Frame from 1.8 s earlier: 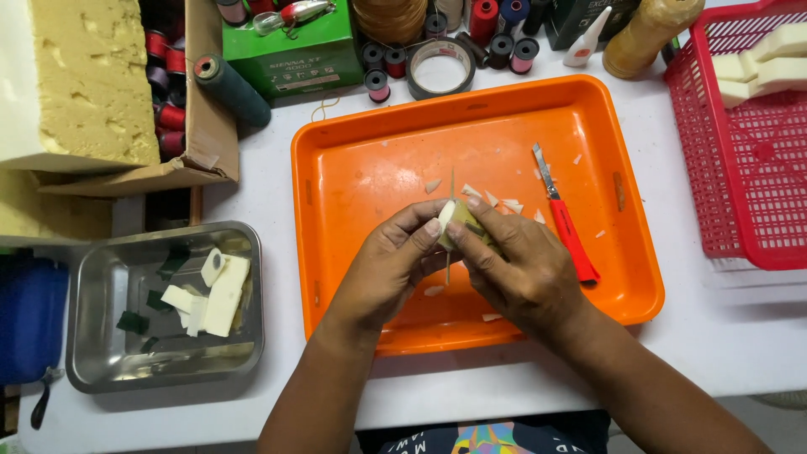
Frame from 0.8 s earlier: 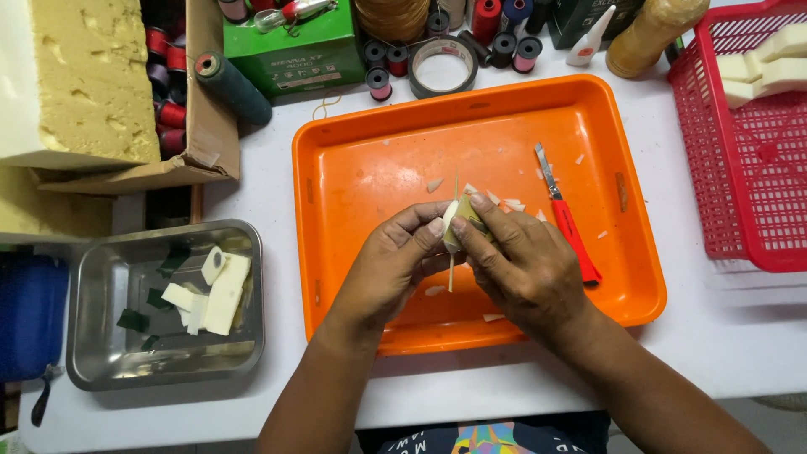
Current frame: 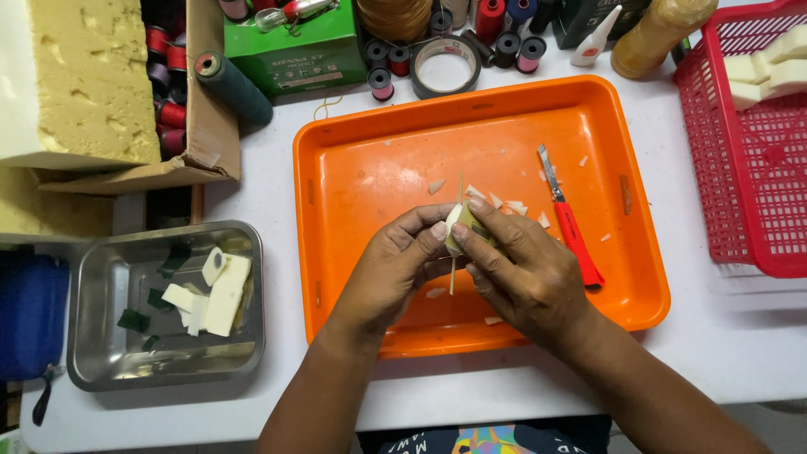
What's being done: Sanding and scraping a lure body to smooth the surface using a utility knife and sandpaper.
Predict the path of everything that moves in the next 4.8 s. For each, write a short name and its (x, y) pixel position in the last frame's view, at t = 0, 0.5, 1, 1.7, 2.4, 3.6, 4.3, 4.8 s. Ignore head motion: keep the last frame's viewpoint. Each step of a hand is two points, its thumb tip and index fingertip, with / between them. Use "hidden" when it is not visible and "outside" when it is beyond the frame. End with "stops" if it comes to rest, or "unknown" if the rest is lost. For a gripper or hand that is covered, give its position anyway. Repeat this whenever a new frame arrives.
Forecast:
sandpaper piece, black with olive backing: (470, 224) (471, 236) (467, 224) (477, 229) (451, 239) stops
right hand: (467, 262)/(448, 226) (468, 265)/(439, 238) (478, 257)/(452, 228) (476, 257)/(452, 225) (467, 271)/(443, 246) stops

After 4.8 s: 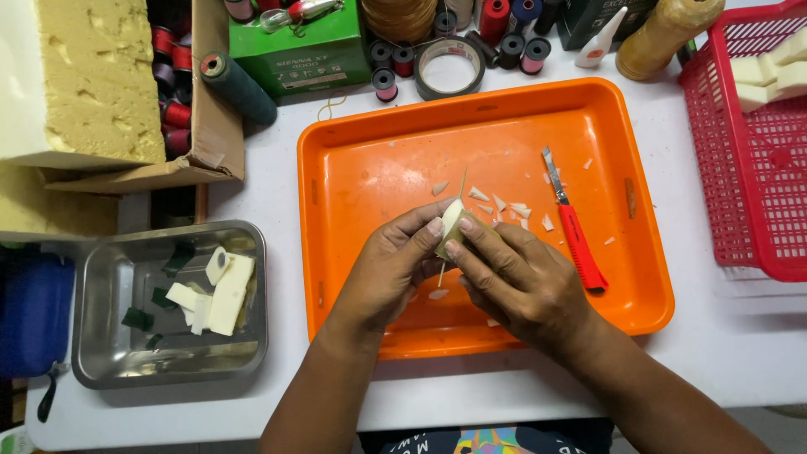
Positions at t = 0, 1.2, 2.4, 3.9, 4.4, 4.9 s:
sandpaper piece, black with olive backing: (453, 236) (470, 225) stops
right hand: (465, 272)/(449, 245) (475, 260)/(459, 228) (474, 261)/(458, 232) (478, 261)/(459, 237) (481, 256)/(461, 226) (477, 258)/(469, 224)

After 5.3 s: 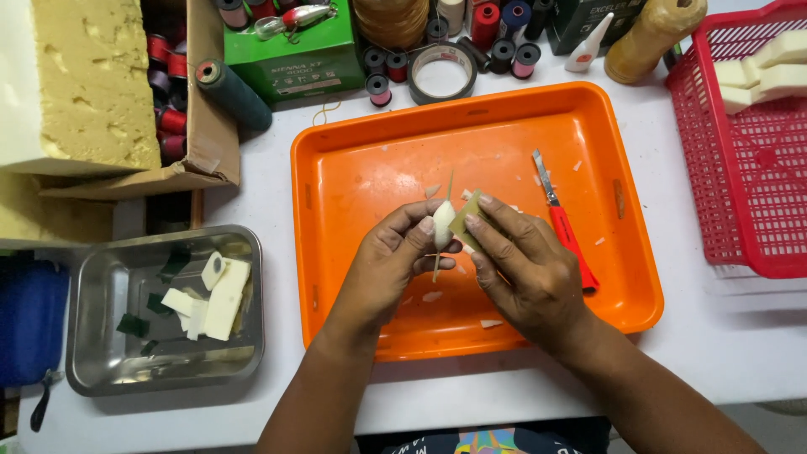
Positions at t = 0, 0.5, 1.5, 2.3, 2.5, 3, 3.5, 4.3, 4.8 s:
sandpaper piece, black with olive backing: (467, 219) (458, 228) (454, 232) (464, 223) (458, 237) (464, 224) (459, 231) (466, 222) (452, 235)
left hand: (431, 220)/(444, 204) (436, 225)/(453, 206) (439, 227)/(454, 212) (440, 230)/(455, 213) (433, 227)/(448, 208) (440, 231)/(455, 214) (440, 229)/(457, 212) (442, 231)/(460, 210) (436, 226)/(453, 204)
right hand: (472, 251)/(464, 218) (468, 255)/(454, 224) (467, 261)/(453, 238) (477, 253)/(458, 229) (460, 269)/(440, 254) (474, 255)/(457, 231) (472, 256)/(455, 236) (478, 251)/(461, 226) (466, 265)/(446, 250)

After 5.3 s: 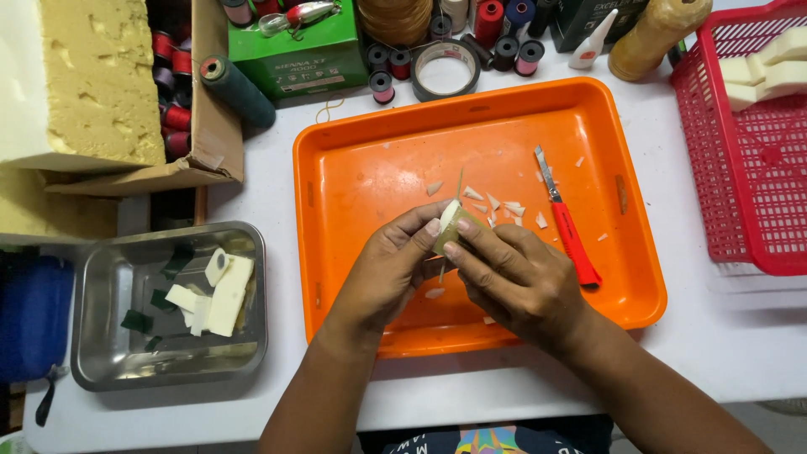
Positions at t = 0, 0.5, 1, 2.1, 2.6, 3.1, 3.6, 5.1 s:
white foam lure body on a thin stick: (449, 216) (449, 215) (452, 221) (448, 220) (446, 220) (444, 221) (440, 242) (436, 238)
sandpaper piece, black with olive backing: (454, 232) (460, 232) (458, 230) (456, 230) (496, 216) (512, 216) (524, 201) (504, 158)
left hand: (438, 225)/(455, 206) (441, 222)/(455, 205) (444, 224)/(456, 210) (443, 223)/(462, 207) (435, 220)/(450, 198) (439, 222)/(442, 193) (438, 224)/(437, 220) (411, 222)/(422, 191)
right hand: (468, 263)/(446, 247) (469, 261)/(446, 245) (470, 254)/(453, 239) (466, 262)/(446, 240) (499, 240)/(499, 198) (510, 226)/(508, 182) (516, 209)/(517, 174) (531, 163)/(534, 156)

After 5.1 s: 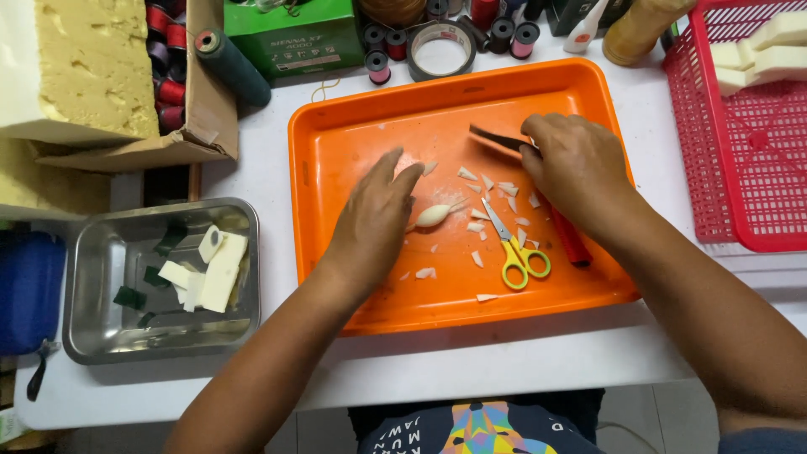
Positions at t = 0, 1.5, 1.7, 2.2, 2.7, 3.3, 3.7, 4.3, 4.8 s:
white foam lure body on a thin stick: (432, 216) (428, 231) (428, 224) (429, 208) (430, 169) (425, 143) (433, 141) (445, 187) (439, 178)
sandpaper piece, black with olive backing: (501, 139) (479, 146) (479, 129) (494, 131) (517, 130) (545, 113) (519, 150) (512, 157) (515, 157)
left hand: (408, 200)/(419, 168) (403, 242)/(420, 229) (412, 229)/(429, 206) (423, 224)/(423, 203) (421, 170)/(430, 155) (421, 150)/(411, 131) (424, 151)/(414, 143) (448, 207)/(450, 180) (443, 196)/(451, 159)
right hand: (528, 144)/(531, 136) (504, 151)/(506, 146) (507, 140)/(514, 142) (522, 145)/(527, 140) (543, 145)/(521, 138) (540, 139)/(540, 123) (522, 174)/(523, 136) (511, 166)/(513, 148) (537, 145)/(496, 163)

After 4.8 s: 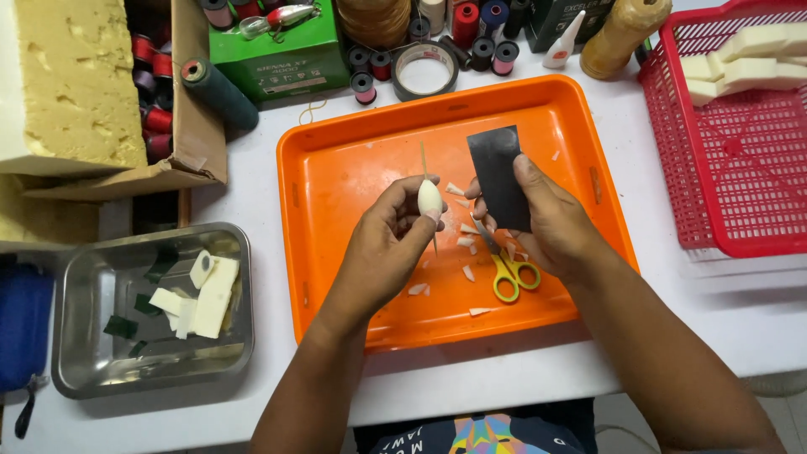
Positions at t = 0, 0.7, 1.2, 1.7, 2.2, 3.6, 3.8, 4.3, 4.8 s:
white foam lure body on a thin stick: (429, 201) (423, 206) (409, 222) (408, 222) (428, 205) (437, 202) stops
sandpaper piece, black with olive backing: (502, 177) (475, 197) (453, 212) (450, 212) (453, 206) stops
left hand: (433, 219)/(440, 182) (421, 222)/(426, 187) (447, 220)/(449, 218) (435, 215)/(441, 218) (425, 207)/(429, 189) (429, 216)/(435, 185) stops
right hand: (522, 165)/(484, 183) (456, 220)/(479, 166) (449, 240)/(458, 184) (445, 234)/(447, 184) (456, 231)/(451, 190) (459, 233)/(441, 202) (459, 236)/(443, 204) (455, 236)/(445, 202) (458, 230)/(445, 199)

